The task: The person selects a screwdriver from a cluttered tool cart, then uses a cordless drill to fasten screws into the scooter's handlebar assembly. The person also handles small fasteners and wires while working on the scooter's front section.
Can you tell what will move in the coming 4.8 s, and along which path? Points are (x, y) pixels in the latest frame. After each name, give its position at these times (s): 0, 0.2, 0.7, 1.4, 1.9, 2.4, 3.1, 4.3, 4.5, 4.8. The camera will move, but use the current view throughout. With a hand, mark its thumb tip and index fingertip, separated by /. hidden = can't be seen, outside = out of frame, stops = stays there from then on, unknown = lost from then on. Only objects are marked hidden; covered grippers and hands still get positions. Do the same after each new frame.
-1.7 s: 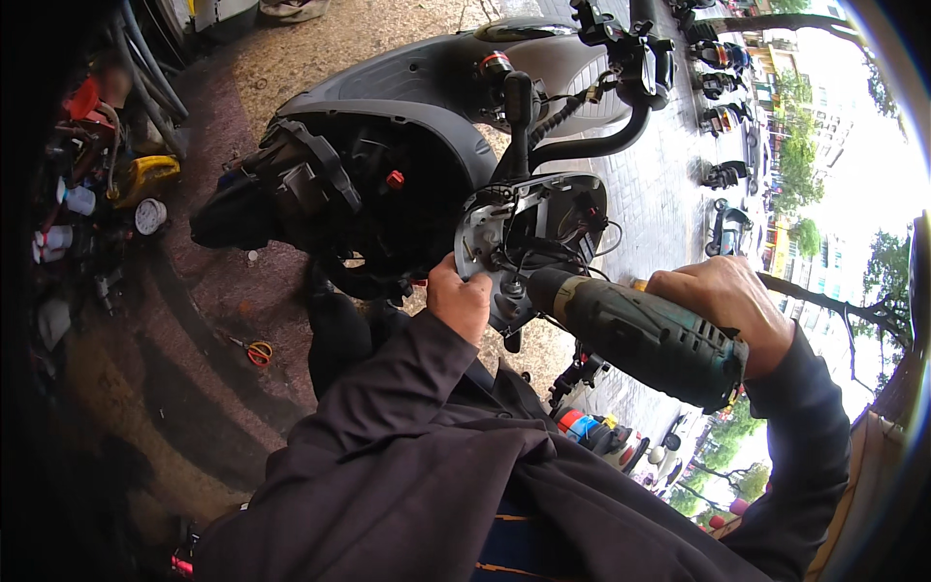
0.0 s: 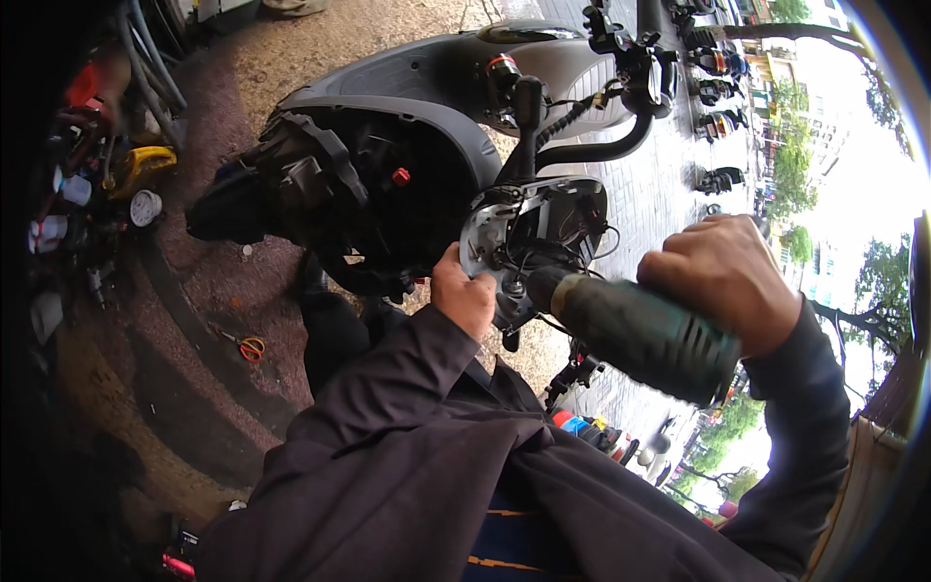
green cordless drill: (637, 332) (637, 276) (639, 312) (640, 325) (654, 341) (622, 342) (605, 359) (606, 372) (608, 372) (608, 383)
left hand: (484, 276)/(492, 253) (488, 278)/(498, 260) (483, 277)/(491, 261) (483, 253)/(480, 240) (463, 200)/(457, 182) (453, 196)/(450, 164) (418, 218)/(411, 211) (432, 234)/(426, 234) (432, 243)/(425, 244) (436, 255)/(429, 258)
right hand: (666, 312)/(673, 283) (669, 278)/(655, 240) (671, 304)/(676, 274) (668, 321)/(655, 283) (655, 359)/(659, 320) (620, 363)/(629, 317) (604, 383)/(612, 345) (603, 399)/(613, 365) (606, 399)/(614, 364) (607, 411)/(614, 376)

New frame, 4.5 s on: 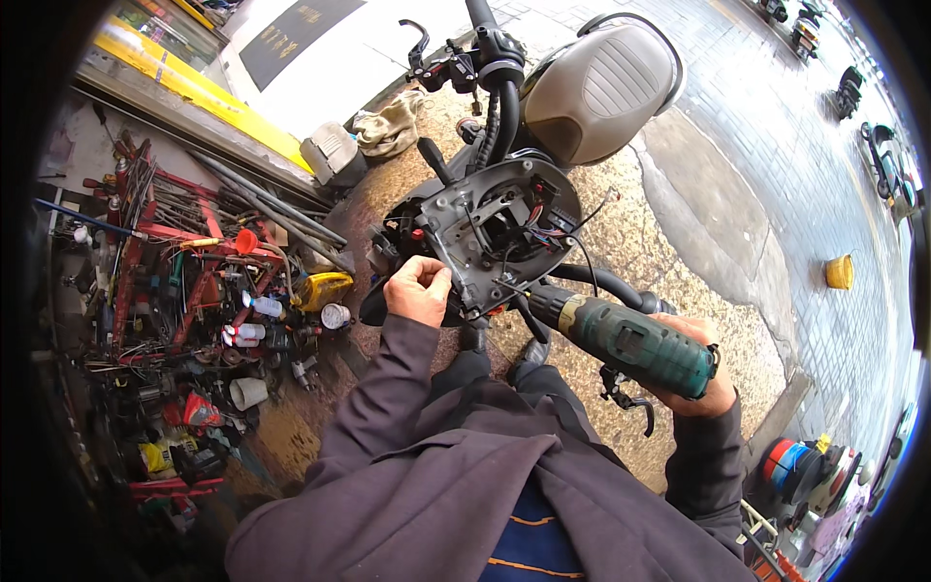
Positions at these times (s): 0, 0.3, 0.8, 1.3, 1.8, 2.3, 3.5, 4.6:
green cordless drill: (628, 340) (610, 350) (417, 338) (355, 333) (291, 351) (267, 347) (248, 292) (260, 269)
left hand: (446, 269)/(443, 271) (443, 275)/(443, 279) (409, 378)/(428, 336) (397, 411)/(381, 367) (321, 409)/(324, 376) (278, 396)/(284, 387) (112, 289)/(112, 287) (137, 250)/(136, 248)
right hand: (640, 378)/(633, 330) (623, 390)/(616, 340) (414, 383)/(406, 352) (353, 369)/(352, 365) (296, 377)/(299, 369) (270, 370)/(275, 369) (246, 311)/(253, 304) (255, 288)/(263, 279)

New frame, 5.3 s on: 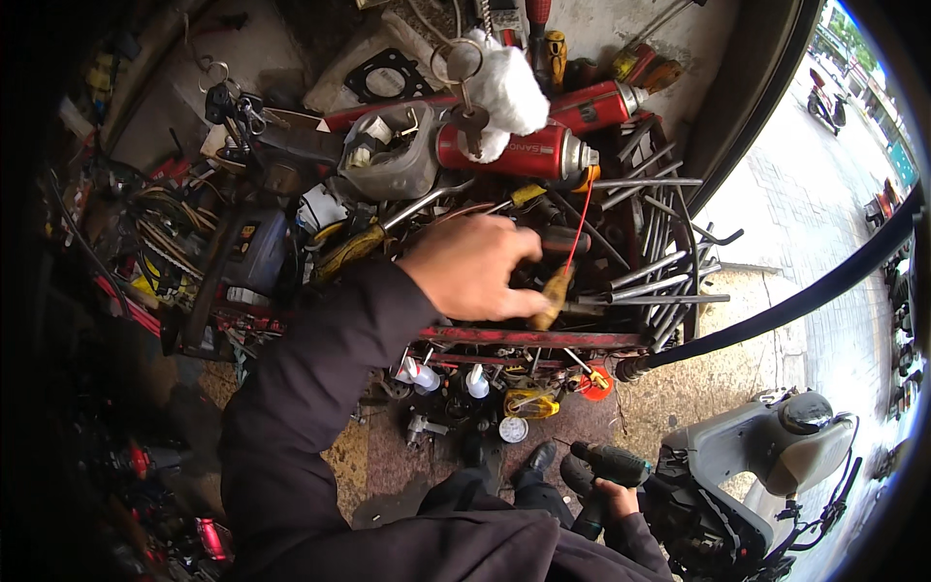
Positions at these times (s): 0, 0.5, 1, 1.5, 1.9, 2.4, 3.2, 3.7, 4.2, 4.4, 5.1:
green cordless drill: (614, 466) (611, 466) (615, 463) (618, 463) (590, 463) (604, 457) stops
worn amber-handled screwdriver: (553, 295) (531, 236) (523, 234) stops
metal tube socket wrench: (579, 308) (579, 308) (544, 286) (549, 285) (549, 285) (549, 285) (549, 285) (558, 280) (567, 280) stops
left hand: (537, 297)/(521, 254) (502, 252)/(510, 225) (517, 231)/(513, 220) (525, 275)/(523, 250) (466, 289)/(469, 277) (451, 296)/(433, 287) (473, 274)/(475, 256) (493, 284)/(495, 269) (515, 312)/(521, 286) (524, 311)/(531, 302) (527, 312)/(543, 318)
right hand: (597, 483)/(602, 470) (595, 483)/(599, 472) (599, 480)/(603, 468) (600, 479)/(605, 468) (571, 479)/(576, 472) (586, 472)/(590, 464) (587, 474)/(590, 467) stops

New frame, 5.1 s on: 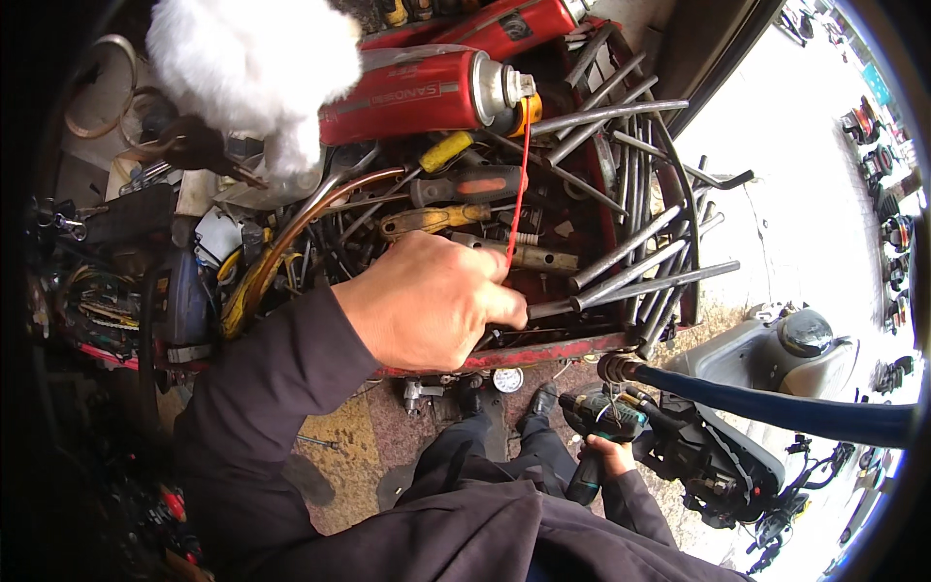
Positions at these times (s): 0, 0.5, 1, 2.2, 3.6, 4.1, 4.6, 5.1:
green cordless drill: (607, 418) (609, 418) (606, 420) (598, 431) (598, 439) (594, 433) (601, 431) (606, 440)
red spray can with straw: (419, 95) (419, 95) (419, 95) (419, 95) (419, 95) (413, 134) (420, 38) outside
metal tube socket wrench: (521, 256) (514, 258) (530, 253) (513, 212) (469, 316) stops
left hand: (473, 313)/(495, 316) (469, 304)/(480, 304) (502, 287)/(504, 286) (468, 280)/(494, 275) (458, 300)/(465, 284) (447, 237)/(472, 185) (410, 103)/(393, 13) (478, 87)/(467, 72)
right hand: (590, 439)/(594, 431) (591, 440)/(596, 433) (588, 441)/(593, 432) (581, 450)/(585, 443) (579, 458)/(583, 449) (576, 453)/(580, 446) (585, 452)/(588, 443) (589, 462)/(593, 452)

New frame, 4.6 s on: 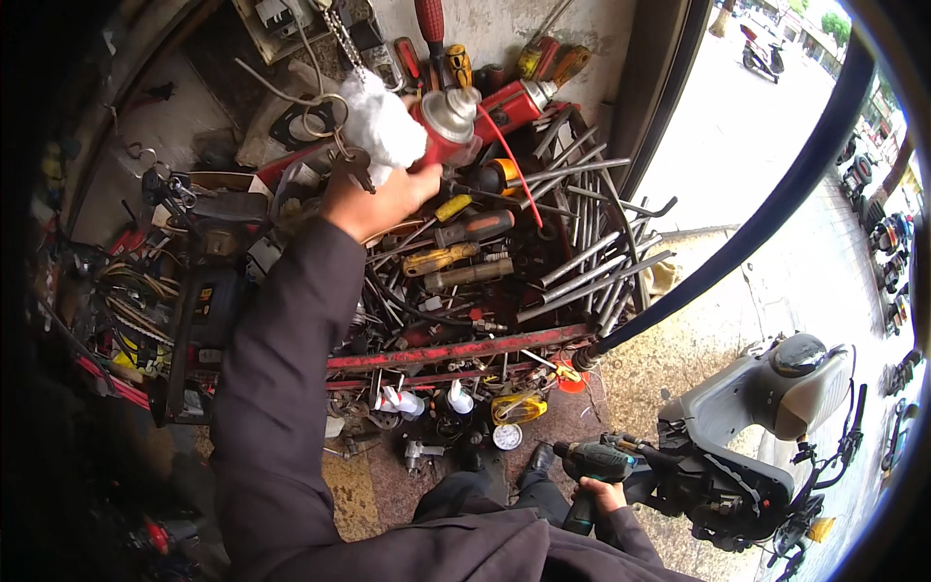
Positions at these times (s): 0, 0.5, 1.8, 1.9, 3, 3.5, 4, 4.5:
red spray can with straw: (441, 128) (455, 92) stops
worn amber-handled screwdriver: (439, 259) (439, 259) hidden hidden hidden (428, 286) (417, 293) (394, 236)
grey and orange screwdriver: (474, 228) (474, 228) (484, 292) (483, 291) hidden (442, 259) (442, 259) (440, 207)
left hand: (430, 171)/(419, 107) (475, 162)/(467, 151) (469, 295)/(494, 260) (479, 291)/(507, 259) (472, 283)/(484, 274) (411, 304)/(406, 292) (389, 313)/(373, 292) (376, 258)/(351, 255)

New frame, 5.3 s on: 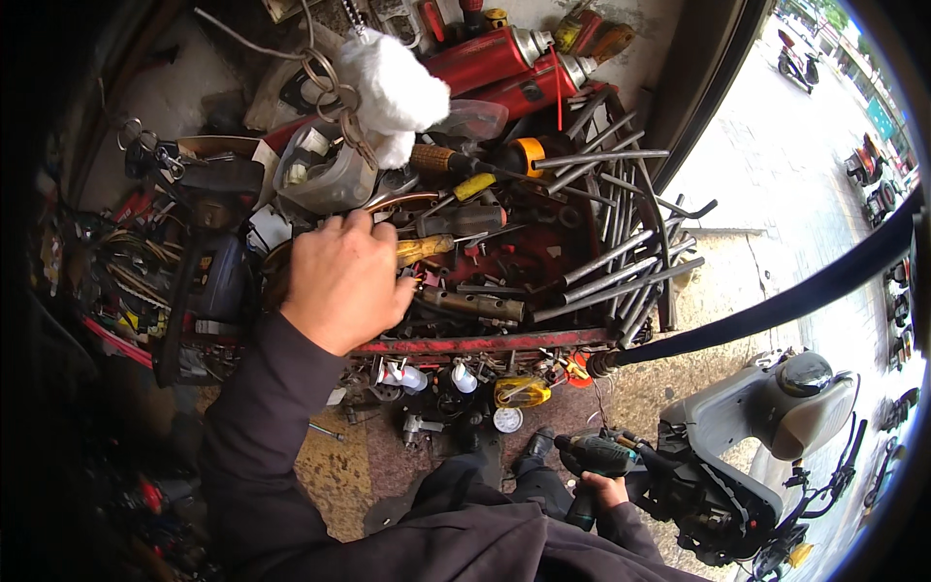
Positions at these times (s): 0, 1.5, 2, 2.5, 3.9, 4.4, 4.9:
green cordless drill: (598, 455) (623, 469) (610, 561) outside outside outside outside
worn amber-handled screwdriver: (422, 249) (436, 289) hidden hidden hidden hidden hidden
small screw: hidden (440, 345) (612, 520) (670, 567) (737, 580) (753, 552) (755, 548)
left hand: (398, 267)/(380, 254) (430, 333)/(442, 320) (554, 451)/(562, 450) (670, 561)/(671, 562) (740, 574)/(738, 578) (751, 550)/(753, 551) (753, 548)/(755, 549)
right hand: (585, 476)/(586, 470) (606, 490)/(609, 477) (579, 577)/(589, 566) outside outside outside outside

